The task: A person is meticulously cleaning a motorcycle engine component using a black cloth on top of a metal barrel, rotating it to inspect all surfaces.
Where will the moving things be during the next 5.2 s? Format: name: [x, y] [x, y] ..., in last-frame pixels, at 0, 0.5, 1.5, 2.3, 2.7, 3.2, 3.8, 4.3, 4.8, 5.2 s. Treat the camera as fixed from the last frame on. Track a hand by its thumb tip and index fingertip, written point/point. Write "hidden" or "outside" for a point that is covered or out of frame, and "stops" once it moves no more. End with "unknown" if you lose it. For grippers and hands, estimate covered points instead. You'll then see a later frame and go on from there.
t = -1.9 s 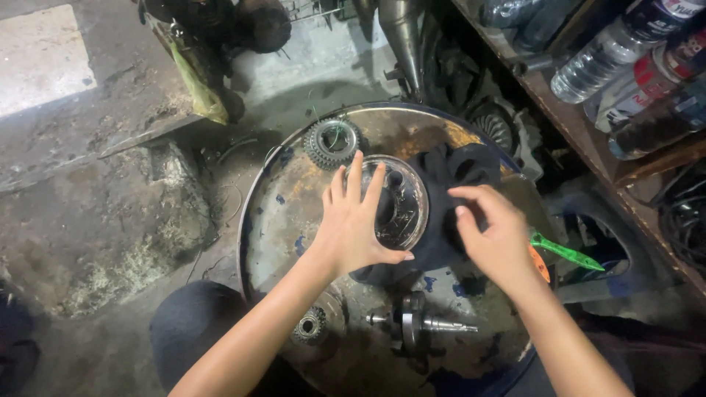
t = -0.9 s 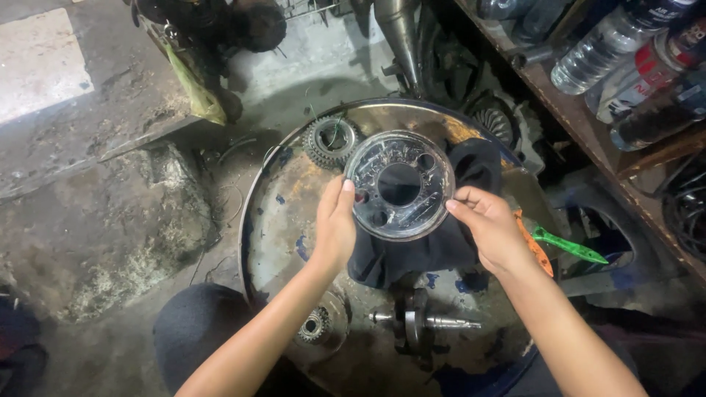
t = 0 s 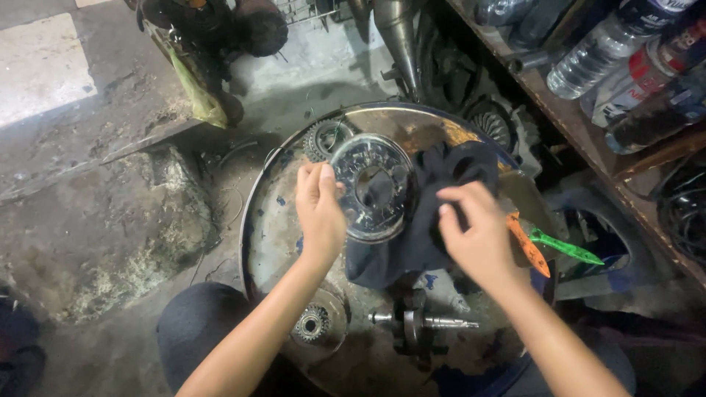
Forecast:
round metal plate with center hole: [373, 189] [376, 197] [381, 202] [382, 201] [384, 201] [382, 201] [386, 205] [384, 203] stops
left hand: [322, 168]/[338, 170] [330, 176]/[350, 171] [340, 180]/[359, 184] [341, 181]/[362, 180] [342, 182]/[364, 180] [338, 183]/[360, 179] [345, 187]/[366, 187] [340, 185]/[362, 187] [339, 184]/[359, 186] [336, 182]/[358, 181]
right hand: [446, 206]/[438, 196] [402, 242]/[399, 242] [398, 262]/[406, 262] [406, 261]/[417, 261] [405, 265]/[417, 265] [401, 271]/[418, 274] [394, 273]/[404, 275] [407, 263]/[414, 268] [416, 246]/[427, 252] [407, 255]/[418, 260]

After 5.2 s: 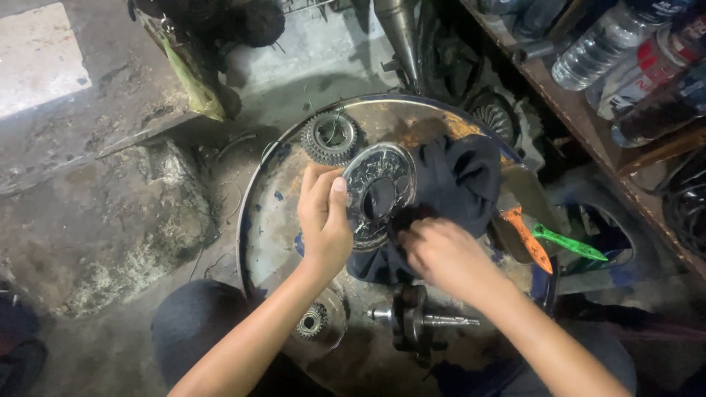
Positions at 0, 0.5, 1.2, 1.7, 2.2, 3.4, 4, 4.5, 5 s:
left hand: [332, 178]/[355, 177] [336, 180]/[358, 180] [337, 179]/[359, 180] [335, 180]/[358, 180] [338, 182]/[362, 182] [338, 179]/[359, 185] [336, 180]/[356, 191] [335, 179]/[355, 196] [329, 174]/[354, 182]
right hand: [406, 252]/[417, 257] [413, 256]/[424, 259] [408, 268]/[425, 273] [415, 250]/[429, 257] [412, 253]/[424, 256] [412, 254]/[429, 257] [403, 270]/[417, 276] [405, 268]/[417, 270] [413, 260]/[420, 261]

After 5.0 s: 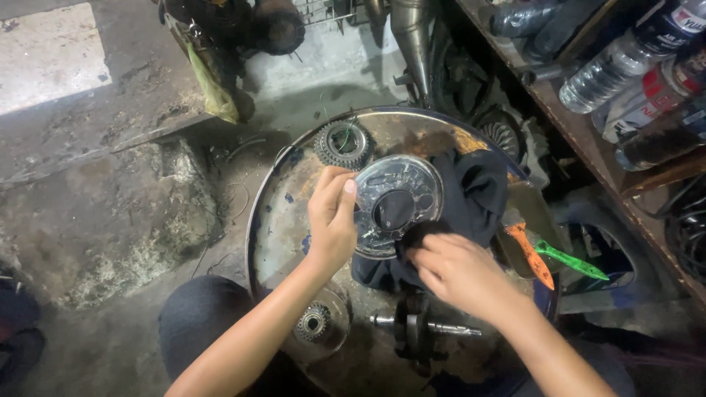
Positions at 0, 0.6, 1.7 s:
right hand: [419, 268]/[425, 269] [434, 253]/[430, 251] [452, 235]/[435, 223]

